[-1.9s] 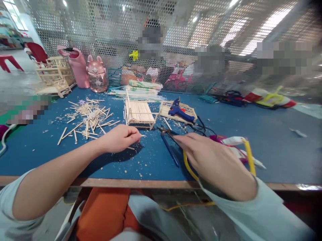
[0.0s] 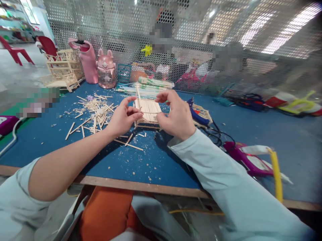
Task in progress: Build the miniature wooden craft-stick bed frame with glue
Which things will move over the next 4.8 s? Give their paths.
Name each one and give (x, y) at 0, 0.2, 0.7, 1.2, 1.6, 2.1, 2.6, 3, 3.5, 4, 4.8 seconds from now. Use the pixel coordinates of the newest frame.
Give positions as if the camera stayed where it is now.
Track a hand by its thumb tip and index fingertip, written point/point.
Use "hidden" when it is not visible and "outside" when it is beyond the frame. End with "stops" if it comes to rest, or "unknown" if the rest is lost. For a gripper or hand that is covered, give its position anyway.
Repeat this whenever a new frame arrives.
blue hot glue gun: (195, 114) (195, 114) (195, 114) (195, 114) (195, 114) (195, 114) (195, 114) (195, 114) (195, 114) (195, 114) (190, 111)
left hand: (141, 115)/(137, 100) (141, 115)/(136, 97) (142, 115)/(139, 101) (142, 115)/(139, 103) (142, 115)/(139, 104) (142, 116)/(139, 104) (141, 115)/(138, 103) (141, 115)/(138, 104) (137, 109)/(138, 111) (125, 102)/(126, 100) (139, 122)/(139, 120)
right hand: (161, 115)/(153, 101) (155, 119)/(148, 101) (150, 119)/(144, 99) (144, 117)/(142, 100) (155, 119)/(149, 98) (158, 119)/(151, 103) (153, 117)/(148, 115) (142, 117)/(141, 118) (143, 117)/(140, 118) (193, 99)/(186, 94) (191, 117)/(194, 109)

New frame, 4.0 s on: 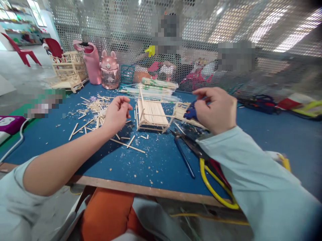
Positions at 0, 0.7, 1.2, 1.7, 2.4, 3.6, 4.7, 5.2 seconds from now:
blue hot glue gun: (191, 112) (194, 113) (213, 98) (198, 108) (177, 122) hidden (176, 125) (177, 124)
left hand: (127, 104)/(129, 102) (142, 124)/(141, 122) (142, 124)/(142, 123) (141, 125)/(140, 123) (141, 124)/(140, 123) (134, 116)/(136, 114) (139, 121)/(139, 120) (139, 122)/(139, 120)
right hand: (197, 102)/(190, 96) (195, 120)/(199, 112) (208, 106)/(205, 116) unknown

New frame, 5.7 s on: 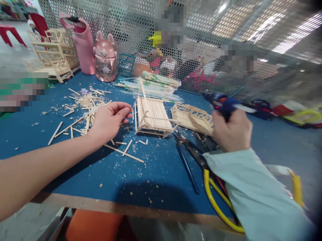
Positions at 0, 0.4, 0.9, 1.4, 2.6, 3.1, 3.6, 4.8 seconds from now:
short wooden stick piece: hidden hidden (140, 130) hidden (143, 120) (143, 120) hidden hidden
left hand: (129, 109)/(131, 108) (127, 105)/(132, 99) (137, 125)/(145, 105) (144, 138)/(156, 119) (136, 122)/(143, 118) (137, 122)/(143, 118) (135, 123)/(138, 113) (144, 121)/(142, 101)

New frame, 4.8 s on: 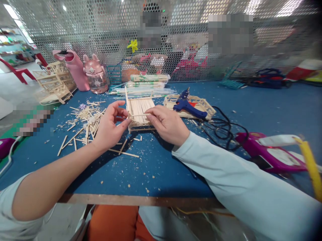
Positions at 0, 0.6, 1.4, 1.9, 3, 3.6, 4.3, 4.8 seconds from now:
short wooden stick piece: hidden hidden (140, 138) (139, 136) (137, 125) (137, 120) stops
left hand: (131, 120)/(125, 104) (130, 121)/(126, 105) (119, 116)/(118, 110) (125, 120)/(118, 128) (136, 127)/(139, 134) (134, 126)/(125, 103) (134, 126)/(128, 106) (134, 126)/(128, 107)
right hand: (147, 115)/(144, 117) (147, 115)/(144, 118) (145, 138)/(141, 137) (141, 136)/(141, 138) (133, 127)/(136, 126) (137, 118)/(138, 120) stops

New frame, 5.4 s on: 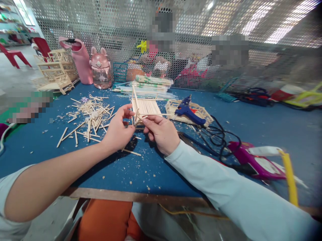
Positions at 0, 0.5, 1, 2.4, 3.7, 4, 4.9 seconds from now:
short wooden stick piece: (140, 118) hidden hidden (140, 119) (154, 121) (150, 122) hidden
left hand: (131, 126)/(132, 108) (147, 134)/(139, 136) (133, 119)/(130, 113) (138, 124)/(135, 108) (138, 126)/(139, 119) (140, 128)/(141, 129) (122, 108)/(123, 108)
right hand: (141, 118)/(142, 120) (144, 135)/(136, 135) (143, 120)/(141, 122) (142, 117)/(141, 119) (150, 122)/(150, 123) (148, 122)/(147, 126) (194, 103)/(190, 96)

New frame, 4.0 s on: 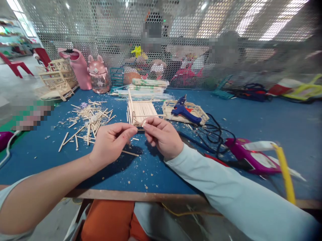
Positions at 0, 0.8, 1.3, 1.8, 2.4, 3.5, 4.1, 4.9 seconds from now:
blue hot glue gun: (183, 110) (183, 110) (181, 108) (191, 93) (174, 113) (182, 109) (183, 108) (185, 109)
left hand: (135, 129)/(137, 131) (118, 112)/(119, 112) (120, 107)/(116, 122) (130, 124)/(125, 129) (128, 125)/(131, 124) (136, 124)/(134, 129) stops
right hand: (142, 124)/(142, 127) (187, 103)/(183, 97) (182, 117)/(186, 105) (187, 98)/(186, 98) (177, 116)/(186, 136) (185, 114)/(179, 122) (185, 116)/(185, 128) (185, 117)/(182, 125)

